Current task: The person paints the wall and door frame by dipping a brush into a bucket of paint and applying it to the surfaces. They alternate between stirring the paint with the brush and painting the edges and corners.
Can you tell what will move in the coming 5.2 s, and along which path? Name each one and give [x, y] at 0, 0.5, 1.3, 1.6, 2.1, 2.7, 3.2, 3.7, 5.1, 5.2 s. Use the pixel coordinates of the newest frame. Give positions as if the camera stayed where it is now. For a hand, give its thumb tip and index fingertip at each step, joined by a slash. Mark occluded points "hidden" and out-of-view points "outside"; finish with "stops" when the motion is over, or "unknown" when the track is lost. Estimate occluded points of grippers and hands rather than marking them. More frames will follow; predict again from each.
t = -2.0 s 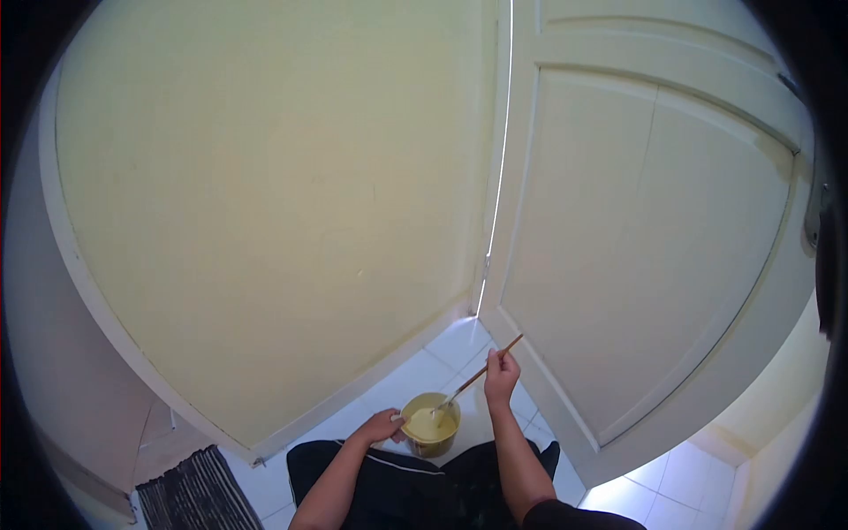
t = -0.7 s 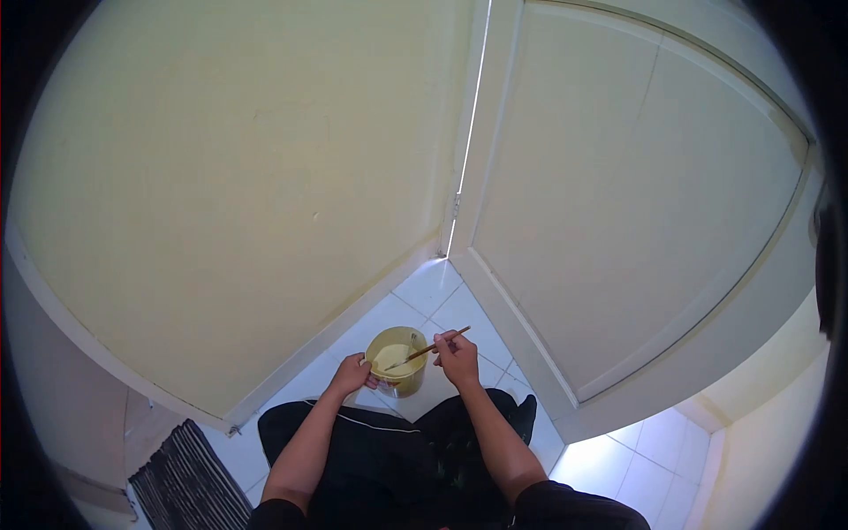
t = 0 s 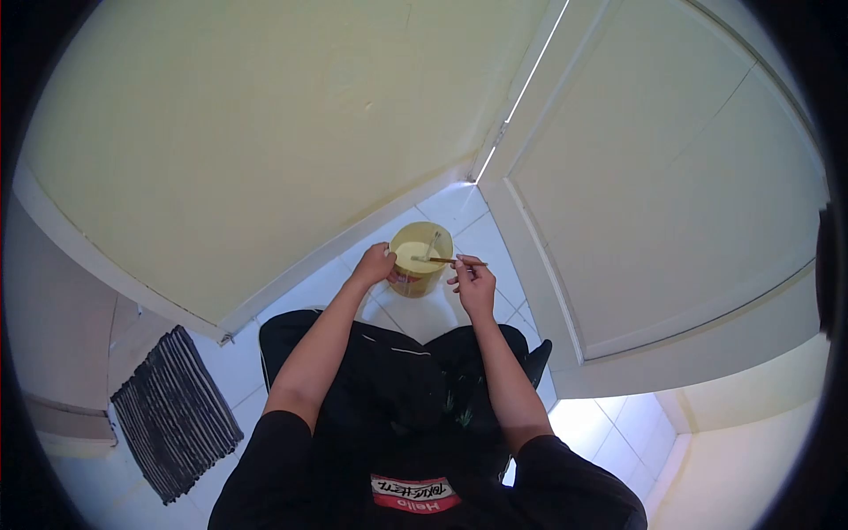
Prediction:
yellow paint bucket: [419, 258] [425, 242] stops
long thin wooden paintbrush: [448, 261] [445, 252] [445, 252] [445, 252] [445, 252] [445, 252] [445, 252] [434, 230] [470, 219] [472, 220]
left hand: [392, 256]/[396, 252] [404, 240]/[406, 235] [368, 283]/[365, 268] [257, 387]/[248, 371] [291, 362]/[288, 348] [285, 370]/[277, 348] [286, 370]/[266, 352] [290, 364]/[269, 345] [425, 191]/[424, 198] [419, 189]/[421, 201]
right hand: [459, 261]/[456, 259] [500, 268]/[511, 250] [629, 374]/[658, 386] [625, 374]/[658, 383] [496, 470]/[511, 456] [570, 421]/[570, 419] [477, 264]/[469, 238] [437, 221]/[442, 217] [489, 217]/[481, 211] [494, 214]/[486, 209]

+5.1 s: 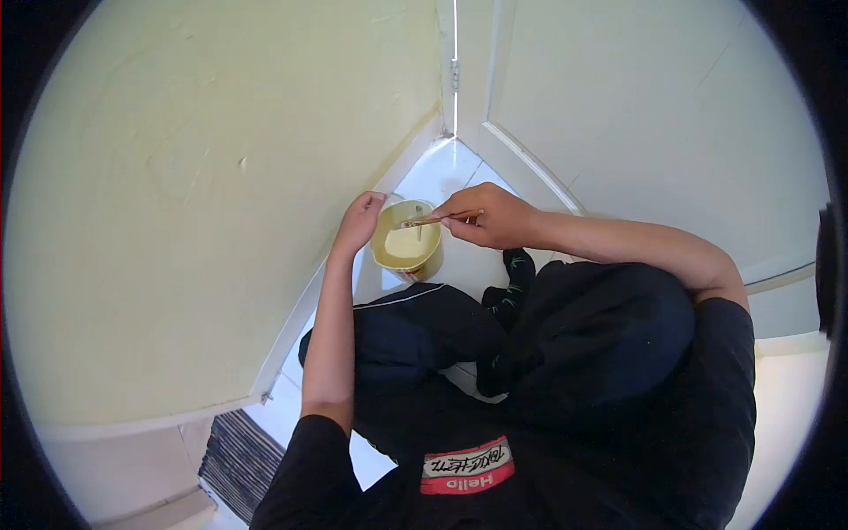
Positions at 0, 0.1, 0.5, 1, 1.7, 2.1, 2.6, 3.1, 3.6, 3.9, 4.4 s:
yellow paint bucket: [407, 240] [408, 240] [414, 254] [416, 259] [424, 254] [423, 255] [420, 251] stops
long thin wooden paintbrush: [439, 219] [442, 217] [432, 238] [437, 228] [464, 182] [462, 184] [460, 177] [454, 185] [482, 92] outside outside
left hand: [379, 197]/[384, 201] [375, 193]/[386, 201] [370, 183]/[391, 193] [381, 182]/[399, 189] [373, 186]/[389, 193] [382, 189]/[395, 195] [390, 188]/[401, 191] [391, 191]/[402, 192] [390, 193]/[401, 195] stops
right hand: [450, 226]/[437, 221] [456, 219]/[443, 215] [446, 222]/[438, 218] [440, 212]/[435, 207] [453, 162]/[451, 165] [448, 164]/[450, 161] [436, 155]/[442, 154] [438, 162]/[435, 162] [506, 44]/[497, 52] outside outside

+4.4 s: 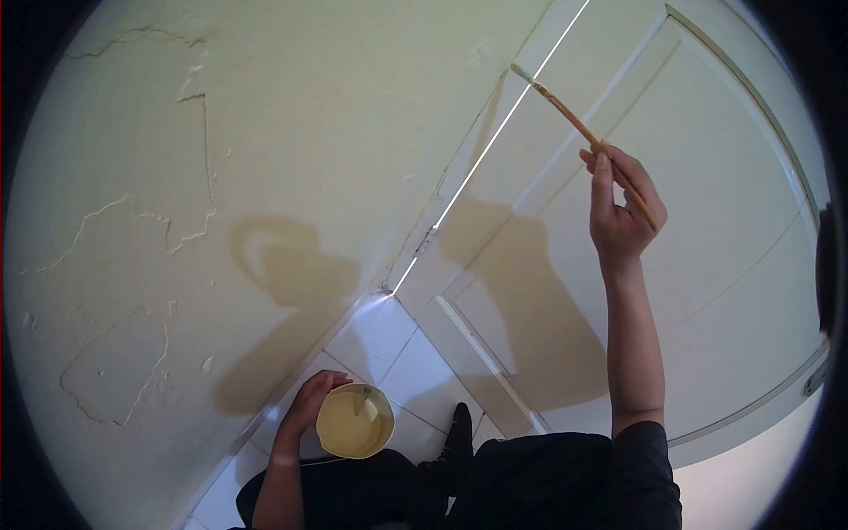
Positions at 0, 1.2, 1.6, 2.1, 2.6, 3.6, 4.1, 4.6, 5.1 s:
long thin wooden paintbrush: [584, 134] [538, 172] [529, 177] [524, 185] [508, 200] [534, 171] [529, 169] [502, 200] [489, 215]
right hand: [606, 154]/[604, 147] [544, 203]/[545, 192] [533, 203]/[535, 193] [529, 209]/[527, 198] [520, 218]/[519, 209] [536, 197]/[537, 188] [534, 194]/[536, 184] [513, 219]/[512, 211] [501, 235]/[499, 223]

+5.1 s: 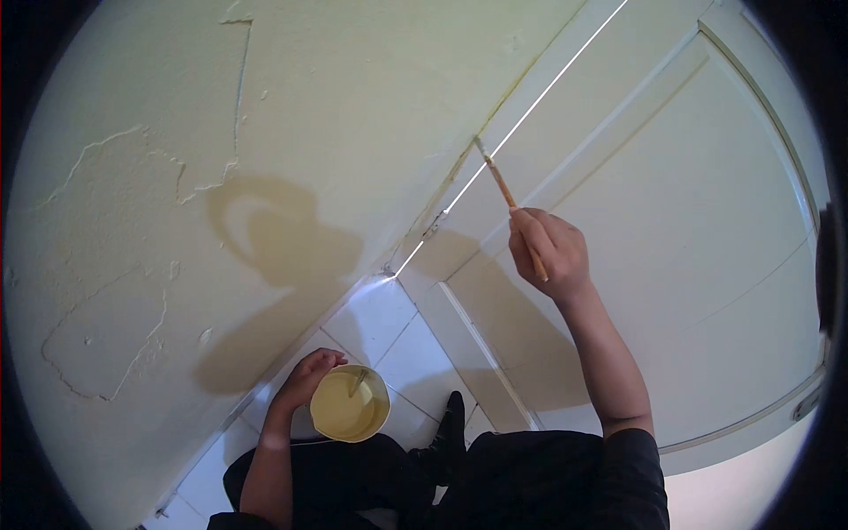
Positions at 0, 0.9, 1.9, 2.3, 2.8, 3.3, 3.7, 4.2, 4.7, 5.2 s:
long thin wooden paintbrush: [511, 201] [529, 251] [406, 395] [406, 400] [402, 407] [395, 418] [400, 404] [405, 401] [395, 396] [399, 386]
right hand: [521, 223]/[522, 211] [618, 239]/[597, 243] [426, 396]/[421, 392] [419, 407]/[414, 402] [416, 415]/[407, 410] [411, 421]/[403, 416] [411, 413]/[405, 411] [411, 406]/[407, 403] [410, 402]/[404, 399] [418, 379]/[417, 381]

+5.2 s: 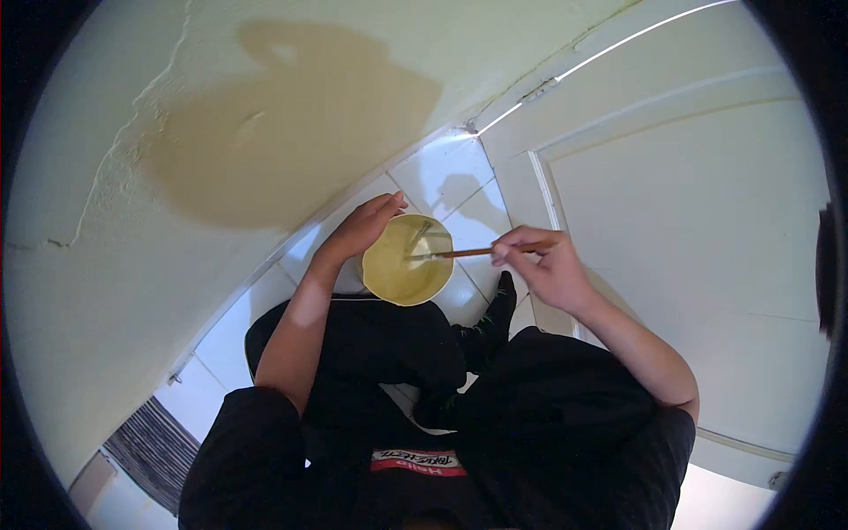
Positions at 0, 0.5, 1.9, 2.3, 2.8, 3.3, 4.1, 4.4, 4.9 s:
long thin wooden paintbrush: [480, 252] [522, 230] [528, 244] [533, 265] [581, 236] [697, 138] [671, 106] [648, 109] [682, 105]
right hand: [504, 249]/[500, 251] [565, 211]/[557, 223] [580, 249]/[574, 251] [573, 271]/[569, 269] [635, 243]/[621, 244] [723, 197]/[719, 181] [673, 141]/[681, 129] [649, 150]/[655, 132] [676, 140]/[685, 124]

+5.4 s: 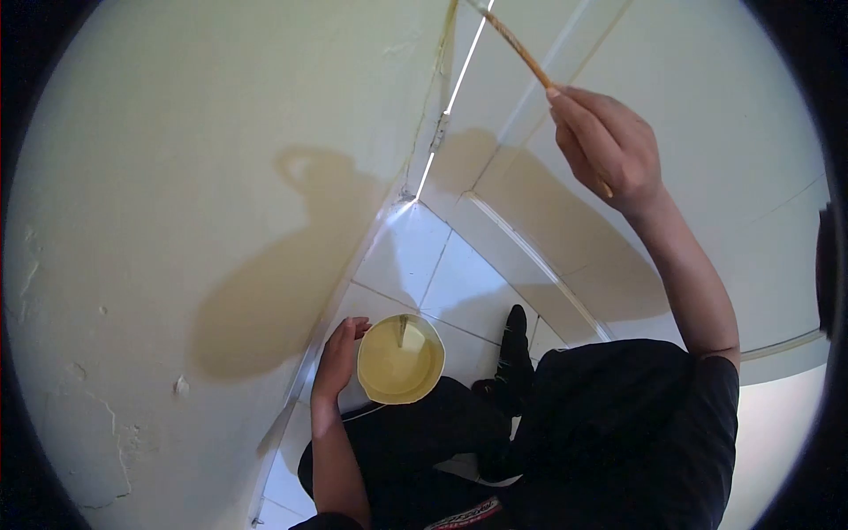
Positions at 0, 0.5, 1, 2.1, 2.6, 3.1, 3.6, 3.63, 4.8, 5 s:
long thin wooden paintbrush: [545, 79] [490, 149] [477, 186] [485, 141] [467, 168] [542, 56] [489, 128] [498, 118] outside hidden
right hand: [561, 124]/[556, 99] [517, 184]/[508, 163] [501, 213]/[490, 194] [507, 191]/[496, 165] [491, 202]/[480, 184] [550, 109]/[544, 82] [521, 164]/[515, 146] [526, 154]/[522, 136] outside unknown

